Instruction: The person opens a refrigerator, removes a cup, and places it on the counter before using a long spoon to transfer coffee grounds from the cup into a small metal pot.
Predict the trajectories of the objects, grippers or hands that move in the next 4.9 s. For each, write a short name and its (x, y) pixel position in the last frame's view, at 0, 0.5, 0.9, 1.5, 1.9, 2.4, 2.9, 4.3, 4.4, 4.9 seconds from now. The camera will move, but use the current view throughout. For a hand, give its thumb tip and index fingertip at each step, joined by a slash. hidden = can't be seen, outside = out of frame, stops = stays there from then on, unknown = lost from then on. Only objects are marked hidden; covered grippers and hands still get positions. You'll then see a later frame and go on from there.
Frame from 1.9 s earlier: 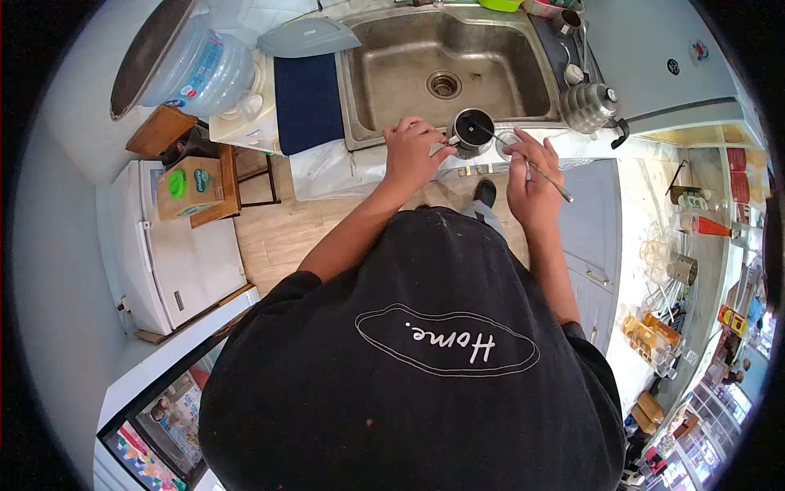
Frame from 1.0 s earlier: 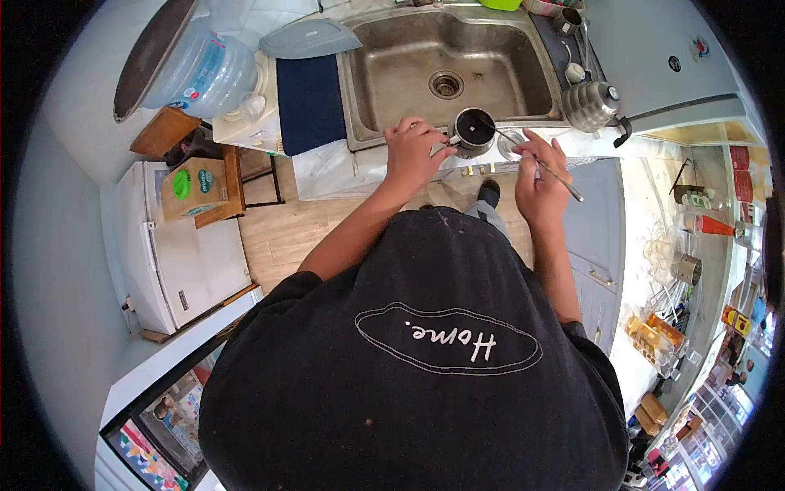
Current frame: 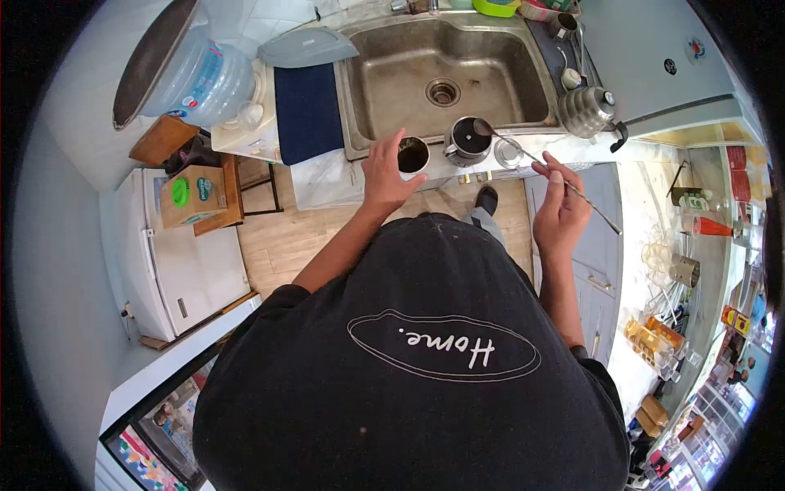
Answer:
long metal bar spoon: (546, 168) (558, 173) (545, 185) (512, 195) (507, 193) (508, 198) (516, 177) (515, 185) (524, 183) (561, 173)
paper cup of coffee grounds: (411, 156) (408, 156) (408, 144) (409, 145) (413, 145) (417, 144) (419, 145) (417, 150) (425, 147) (455, 144)
left hand: (426, 177)/(403, 131) (423, 172)/(399, 134) (428, 161)/(395, 112) (431, 163)/(380, 109) (432, 162)/(387, 109) (434, 162)/(396, 109) (432, 161)/(395, 110) (434, 165)/(391, 120) (441, 163)/(398, 116) (471, 161)/(430, 111)
right hand: (556, 171)/(543, 165) (580, 185)/(563, 175) (586, 202)/(567, 187) (530, 201)/(514, 189) (524, 202)/(505, 190) (519, 199)/(502, 191) (549, 186)/(525, 178) (531, 189)/(504, 181) (540, 184)/(515, 175) (570, 171)/(545, 166)

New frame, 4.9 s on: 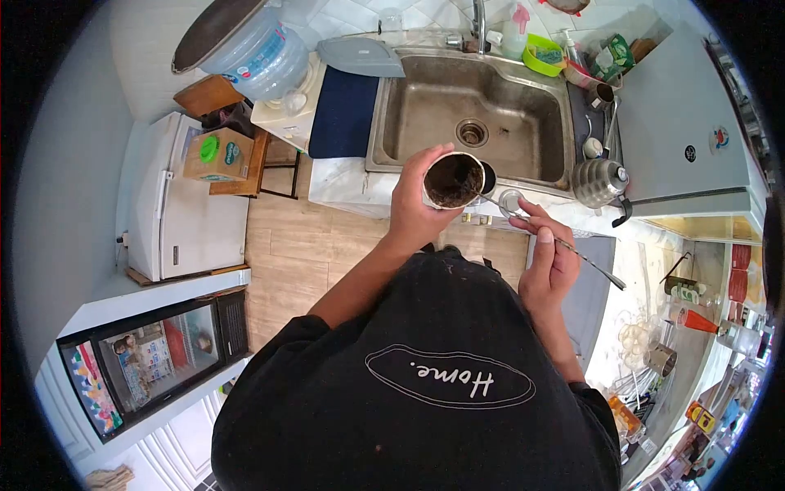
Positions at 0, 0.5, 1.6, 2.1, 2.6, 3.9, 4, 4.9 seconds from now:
long metal bar spoon: (537, 227) (551, 213) (538, 203) (540, 207) (539, 212) (554, 189) (556, 189) (551, 180)
paper cup of coffee grounds: (454, 180) (444, 189) (421, 186) (426, 179) hidden hidden hidden hidden
left hand: (464, 199)/(438, 146) (457, 205)/(426, 159) (442, 201)/(414, 167) (456, 189)/(450, 184) stops
right hand: (546, 227)/(525, 217) (582, 220)/(566, 211) (544, 209)/(534, 203) (542, 211)/(534, 205) (539, 214)/(529, 207) (565, 190)/(549, 188) (564, 187)/(549, 184) (556, 178)/(542, 176)

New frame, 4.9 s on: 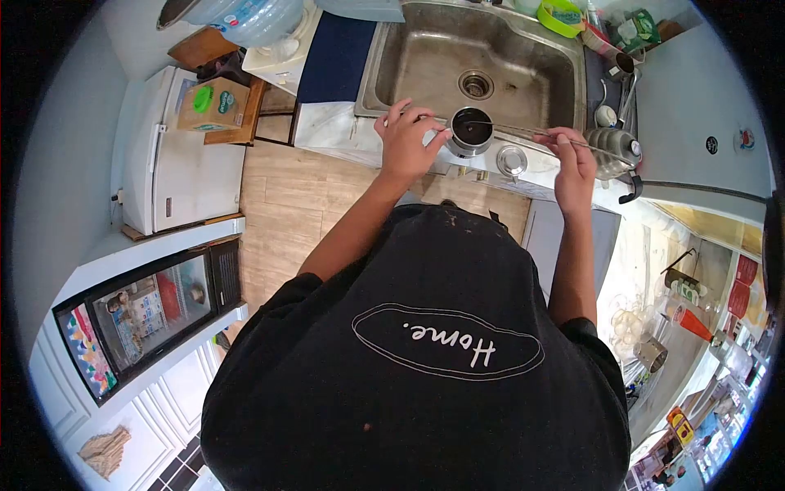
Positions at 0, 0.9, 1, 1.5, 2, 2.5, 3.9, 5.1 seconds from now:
long metal bar spoon: (554, 137) (544, 147) (545, 150) (532, 158) (527, 154) (535, 160) (531, 170) (524, 166)
right hand: (561, 136)/(545, 132) (542, 146)/(529, 144) (545, 152)/(532, 149) (529, 159)/(521, 155) (525, 156)/(519, 151) (529, 161)/(526, 154) (524, 170)/(522, 161) (519, 165)/(516, 158)

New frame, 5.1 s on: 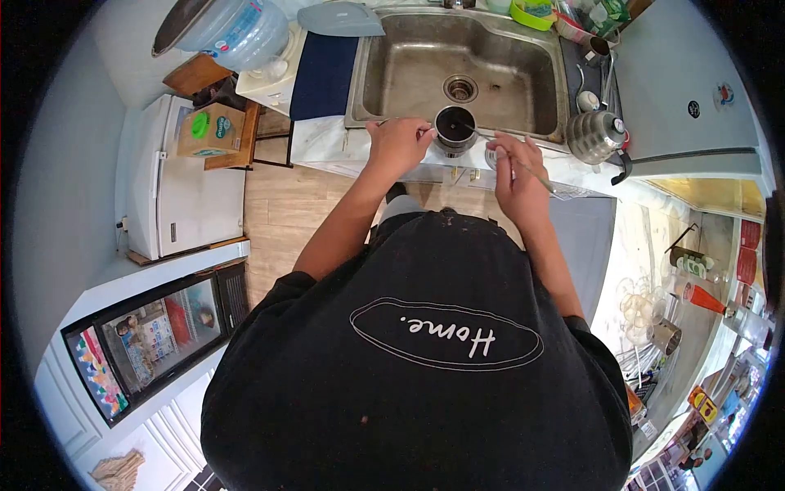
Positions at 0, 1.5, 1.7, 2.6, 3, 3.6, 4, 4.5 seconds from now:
long metal bar spoon: (505, 152) (480, 162) (487, 169) (486, 169) (481, 166) (491, 170) (491, 169) (502, 167)
right hand: (500, 151)/(496, 145) (480, 161)/(475, 152) (487, 166)/(481, 160) (479, 163)/(480, 157) (473, 162)/(474, 155) (485, 166)/(483, 158) (485, 166)/(482, 160) (501, 165)/(488, 164)

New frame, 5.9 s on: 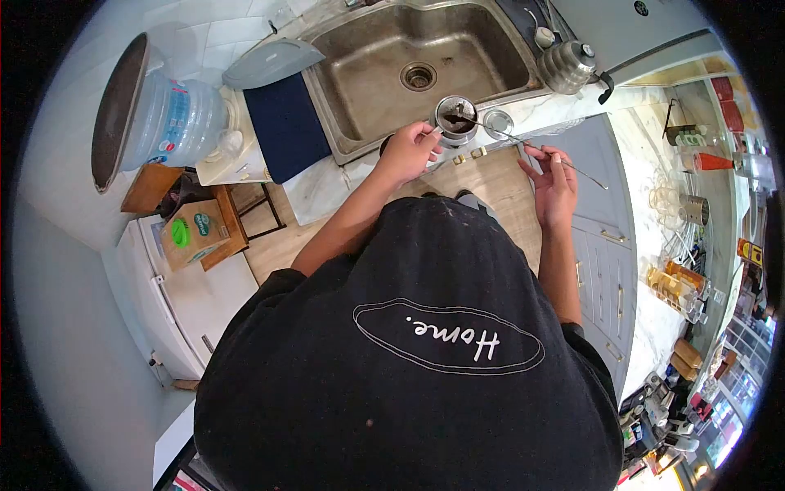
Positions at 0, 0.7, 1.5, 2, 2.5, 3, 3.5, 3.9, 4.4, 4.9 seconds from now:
long metal bar spoon: (532, 146) (532, 145) (532, 149) (539, 145) (563, 150) (557, 151) (556, 151) (556, 150) (555, 154) (572, 157)
round metal filter press disc: (456, 114) (456, 118) (462, 109) (466, 110) (512, 115) (510, 122) (509, 124) (510, 124) (508, 126) (504, 124)
right hand: (557, 155)/(543, 148) (550, 149)/(536, 143) (557, 160)/(545, 151) (566, 155)/(553, 147) (586, 162)/(575, 155) (575, 159)/(565, 153) (572, 156)/(561, 151) (571, 155)/(560, 150) (571, 159)/(561, 154) (591, 167)/(580, 162)

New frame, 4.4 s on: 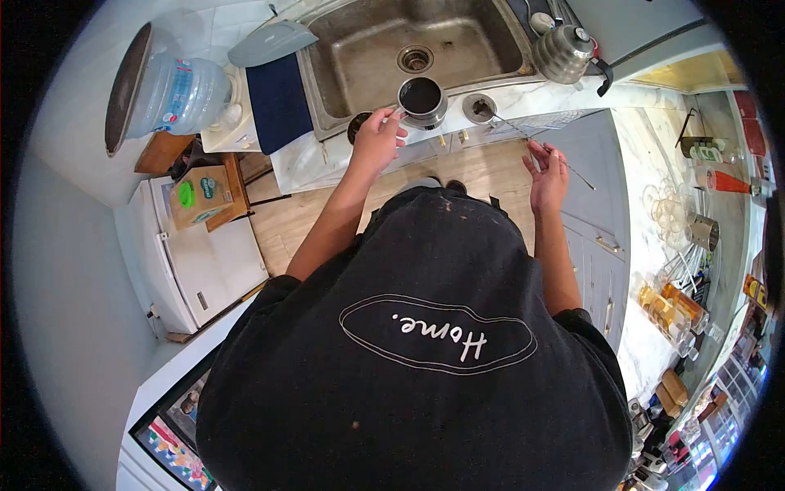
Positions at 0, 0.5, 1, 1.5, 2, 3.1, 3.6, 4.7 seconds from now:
long metal bar spoon: (537, 144) (553, 147) (498, 114) (479, 117) (474, 125) (472, 133) stops
right hand: (555, 151)/(545, 144) (574, 159)/(563, 153) (502, 116)/(484, 112) (480, 118)/(471, 110) (469, 129)/(464, 119) (466, 133)/(457, 127) stops

